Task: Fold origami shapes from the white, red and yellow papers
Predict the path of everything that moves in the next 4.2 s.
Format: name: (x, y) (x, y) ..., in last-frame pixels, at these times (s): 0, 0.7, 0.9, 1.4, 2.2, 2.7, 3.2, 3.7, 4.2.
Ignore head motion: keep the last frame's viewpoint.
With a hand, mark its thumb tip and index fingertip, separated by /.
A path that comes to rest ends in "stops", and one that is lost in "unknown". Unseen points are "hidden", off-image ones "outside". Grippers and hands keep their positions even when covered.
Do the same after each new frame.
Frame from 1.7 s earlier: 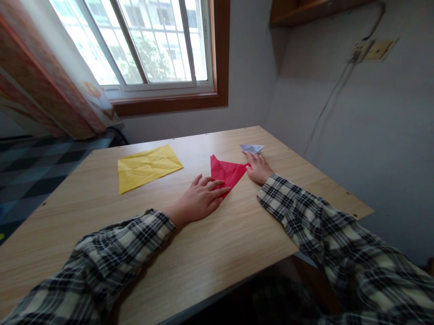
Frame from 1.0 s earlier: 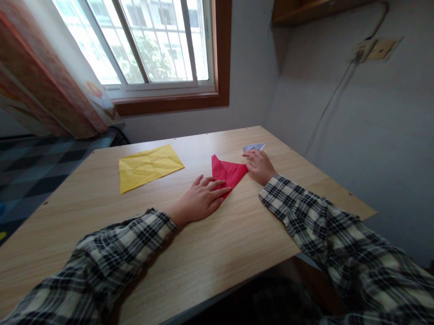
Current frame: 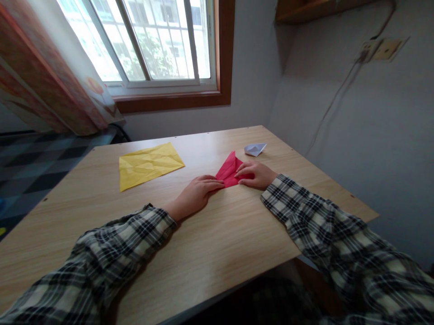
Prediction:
left hand: (218, 189)/(227, 188) (217, 188)/(221, 188) (215, 189)/(219, 188) (217, 187)/(219, 188) (217, 187)/(219, 186) (214, 183)/(215, 184) (211, 181)/(219, 175) (210, 183)/(218, 178) (212, 184)/(220, 182)
right hand: (238, 182)/(235, 180) (235, 184)/(235, 184) (234, 185)/(235, 184) (234, 184)/(231, 181) (234, 181)/(229, 179) (232, 179)/(226, 173) (229, 185)/(223, 183) stops

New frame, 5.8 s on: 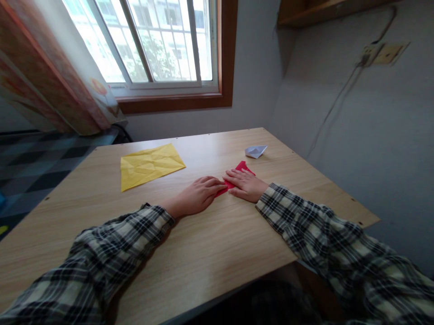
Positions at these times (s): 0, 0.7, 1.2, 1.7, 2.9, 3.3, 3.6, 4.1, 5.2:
right hand: (227, 191)/(222, 178) (230, 183)/(231, 169) (236, 174)/(238, 164) (235, 177)/(239, 164) (249, 174)/(235, 169) (243, 175)/(235, 170) (243, 175)/(235, 170) (244, 175)/(235, 170) (235, 187)/(231, 180)

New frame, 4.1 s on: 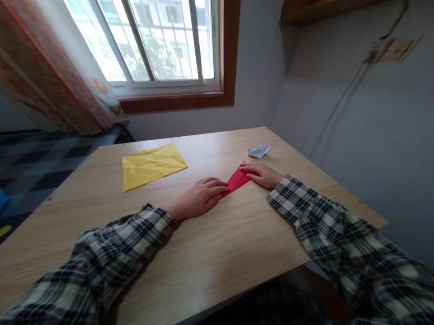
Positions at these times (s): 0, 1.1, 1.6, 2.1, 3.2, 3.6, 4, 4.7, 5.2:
red origami paper: (237, 179) (236, 185) (234, 188) (235, 186) (241, 180) (246, 174) (245, 174) (242, 175) (240, 173)
right hand: (247, 175)/(237, 170) (238, 188)/(233, 180) (240, 186)/(238, 183) (240, 182)/(239, 183) (236, 194)/(228, 190) (226, 209)/(225, 186) (223, 210)/(224, 185) (225, 205)/(225, 184) (226, 204)/(223, 183)

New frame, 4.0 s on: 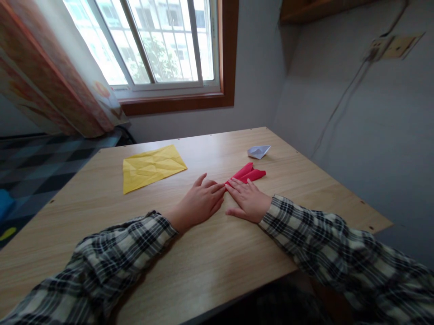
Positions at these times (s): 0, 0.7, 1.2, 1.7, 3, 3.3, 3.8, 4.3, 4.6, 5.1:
red origami paper: (244, 175) (242, 176) (239, 174) (237, 174) (235, 175) (234, 179) (233, 178) (235, 181) (236, 182) (229, 185)
left hand: (223, 200)/(229, 192) (217, 208)/(212, 210) (220, 213)/(227, 197) (225, 209)/(231, 200) (225, 211)/(231, 202) (225, 209)/(231, 202) (224, 204)/(230, 197) (222, 204)/(229, 193) (219, 200)/(224, 183) (211, 189)/(211, 193)
right hand: (223, 212)/(224, 187) (224, 207)/(224, 186) (225, 206)/(223, 185) (226, 201)/(226, 181) (241, 176)/(243, 161) (238, 178)/(236, 178) (234, 180)/(227, 175) (226, 178)/(230, 177) (225, 179)/(231, 181) (220, 191)/(226, 186)

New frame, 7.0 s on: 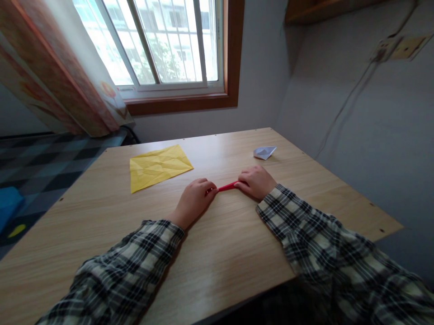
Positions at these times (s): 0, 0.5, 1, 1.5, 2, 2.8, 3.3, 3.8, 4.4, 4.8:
red origami paper: (232, 185) (236, 184) (240, 182) (242, 181) (235, 176) (237, 172) stops
left hand: (217, 189)/(217, 194) (214, 188)/(216, 193) (214, 189)/(221, 185) (214, 190)/(223, 190) (215, 190)/(222, 189) (216, 195)/(225, 190) (221, 196)/(226, 192) stops
right hand: (234, 183)/(241, 187) (240, 176)/(249, 180) (246, 171)/(255, 174) (251, 168)/(259, 172) (237, 178)/(230, 177) (234, 187)/(224, 190) stops

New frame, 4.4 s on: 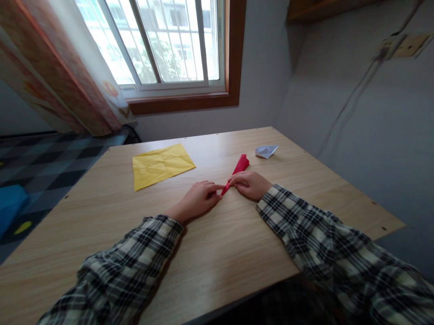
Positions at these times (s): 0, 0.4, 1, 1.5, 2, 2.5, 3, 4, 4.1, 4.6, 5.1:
right hand: (237, 186)/(227, 188) (237, 186)/(228, 188) (237, 186)/(228, 187) (237, 186)/(228, 188) (238, 186)/(227, 187) (237, 185)/(226, 187) (235, 181)/(228, 178) (243, 171)/(242, 163) (247, 171)/(240, 163) (243, 178)/(233, 179) (252, 172)/(242, 169)

